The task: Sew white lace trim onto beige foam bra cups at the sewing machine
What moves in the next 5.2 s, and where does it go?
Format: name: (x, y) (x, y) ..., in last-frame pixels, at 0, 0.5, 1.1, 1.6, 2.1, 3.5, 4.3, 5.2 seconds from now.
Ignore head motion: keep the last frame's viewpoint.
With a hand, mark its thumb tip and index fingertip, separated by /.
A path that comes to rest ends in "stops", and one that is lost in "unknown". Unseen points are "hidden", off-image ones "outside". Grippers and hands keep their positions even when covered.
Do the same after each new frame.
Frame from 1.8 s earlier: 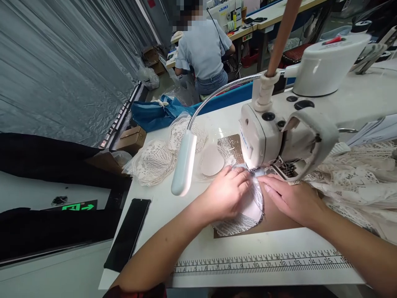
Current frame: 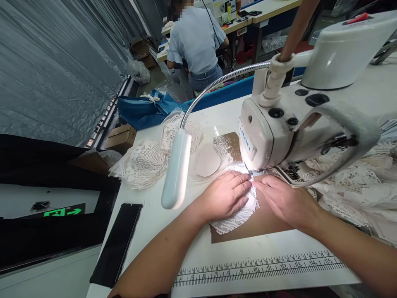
beige foam bra cup with white lace: (236, 199) (235, 194) (231, 183) (228, 180) (229, 178) (227, 173) (222, 169) (238, 194)
left hand: (249, 200)/(253, 185) (248, 192)/(253, 180) (241, 184)/(245, 173) (249, 201)/(252, 186) (249, 197)/(252, 179) (246, 191)/(252, 180) (245, 186)/(246, 171) (258, 208)/(255, 186)
right hand: (270, 189)/(253, 181) (269, 189)/(252, 180) (265, 188)/(248, 179) (266, 188)/(250, 182) (270, 187)/(253, 179) (271, 191)/(254, 186) (270, 188)/(254, 181) (271, 205)/(269, 209)

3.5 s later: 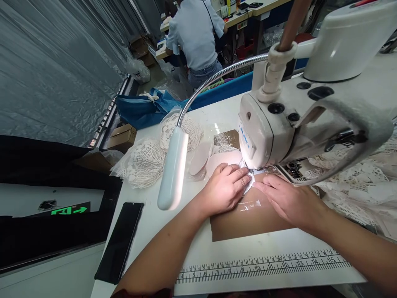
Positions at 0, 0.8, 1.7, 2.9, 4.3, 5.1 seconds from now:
beige foam bra cup with white lace: (227, 171) (223, 167) (239, 192) (225, 169) (235, 219) (242, 246)
left hand: (247, 189)/(253, 178) (246, 185)/(247, 169) (258, 207)/(256, 184) (233, 181)/(242, 170) (233, 202)/(226, 171) (248, 223)/(253, 216)
right hand: (272, 189)/(255, 184) (272, 186)/(255, 179) (272, 203)/(270, 207) (262, 187)/(252, 178) (359, 247)/(341, 239) (257, 214)/(246, 199)

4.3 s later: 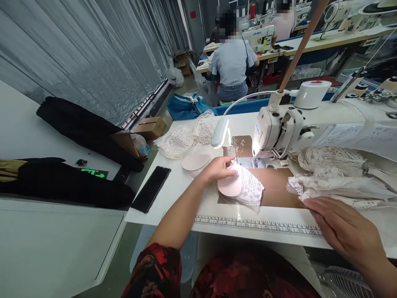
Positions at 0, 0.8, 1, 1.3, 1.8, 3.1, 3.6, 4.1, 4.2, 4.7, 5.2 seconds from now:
beige foam bra cup with white lace: (197, 161) (197, 161) (197, 161) (197, 161) (197, 161) (197, 161) (218, 164) (226, 189) (227, 191) (230, 198) (232, 200)
beige foam bra cup with white lace: (238, 186) (235, 195) (235, 197) (237, 197) (244, 200) (249, 203) (251, 208) (264, 203) (262, 203) (263, 199) (263, 199)
black thread snips: hidden (252, 177) (251, 179) (251, 177) (263, 178) (252, 181) (244, 208) (247, 173) (248, 175) (247, 169) (248, 178)
left hand: (239, 175)/(237, 159) (247, 182)/(250, 183) (248, 184)/(245, 190) (250, 184)/(247, 190) (234, 185)/(242, 177) (251, 185)/(251, 189) (225, 164)/(225, 155) (232, 166)/(231, 169) (232, 171)/(233, 167) (242, 181)/(241, 183) (243, 180)/(240, 183)
right hand: (316, 213)/(304, 202) (254, 180)/(248, 175) (250, 182)/(245, 179) (249, 179)/(247, 176) (253, 185)/(259, 187) (250, 183)/(247, 184) (255, 202)/(250, 207) (241, 178)/(240, 177) (239, 178)/(243, 182) (248, 172)/(242, 172) (245, 177)/(242, 180)

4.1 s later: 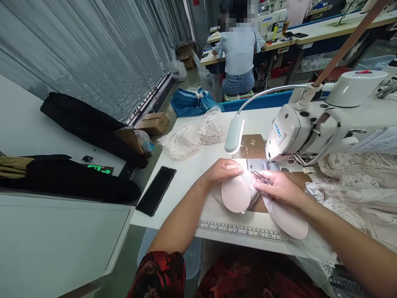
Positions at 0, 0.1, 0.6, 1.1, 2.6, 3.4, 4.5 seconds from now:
beige foam bra cup with white lace: (236, 193) (236, 194) (239, 198) (242, 199) (248, 197) (250, 198) (258, 196)
black thread snips: (262, 177) (263, 180) (261, 173) (263, 183) (263, 177) (265, 183) (269, 180)
left hand: (245, 170)/(242, 173) (245, 175)/(245, 170) (257, 187)/(255, 188) (259, 187)/(254, 189) (257, 183)/(257, 184) (261, 185)/(259, 187) (250, 180)/(248, 183)
right hand: (255, 184)/(252, 181) (253, 183)/(256, 187) (263, 178)/(255, 176) (259, 182)/(255, 185) (267, 179)/(258, 176) (258, 185)/(252, 177) (261, 182)/(258, 185)

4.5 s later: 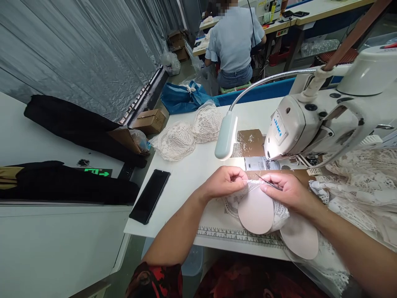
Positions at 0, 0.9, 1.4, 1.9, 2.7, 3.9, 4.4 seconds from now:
beige foam bra cup with white lace: (256, 208) (257, 204) (257, 198) (257, 196) (252, 197) (252, 178) (250, 173)
black thread snips: (269, 183) (270, 174) (268, 177) (271, 177) (281, 177) (276, 189) (275, 189)
left hand: (248, 183)/(245, 187) (252, 186)/(251, 190) (253, 184)/(251, 191) (261, 191)/(258, 185) (254, 176)/(246, 170) (260, 176)/(263, 172) (264, 179)/(268, 173)
right hand: (260, 185)/(257, 188) (263, 176)/(259, 185) (258, 182)/(261, 187) (261, 178)/(265, 187) (272, 184)/(279, 187) (282, 184)/(271, 176) (282, 185)/(269, 178)

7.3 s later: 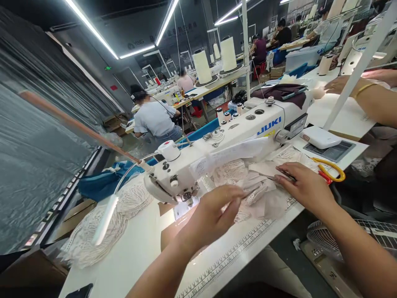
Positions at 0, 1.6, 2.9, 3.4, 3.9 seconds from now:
black thread snips: (285, 175) hidden hidden hidden (208, 252)
beige foam bra cup with white lace: hidden (145, 289) outside (192, 287) (182, 244)
beige foam bra cup with white lace: hidden (109, 274) (109, 274) (134, 271) outside
left hand: (237, 203)/(247, 197) (136, 287)/(146, 262) outside (158, 269)/(162, 251) outside/(145, 265)
right hand: (278, 176)/(276, 170) (207, 263)/(197, 254) (196, 277)/(186, 260) (192, 282)/(202, 278) outside

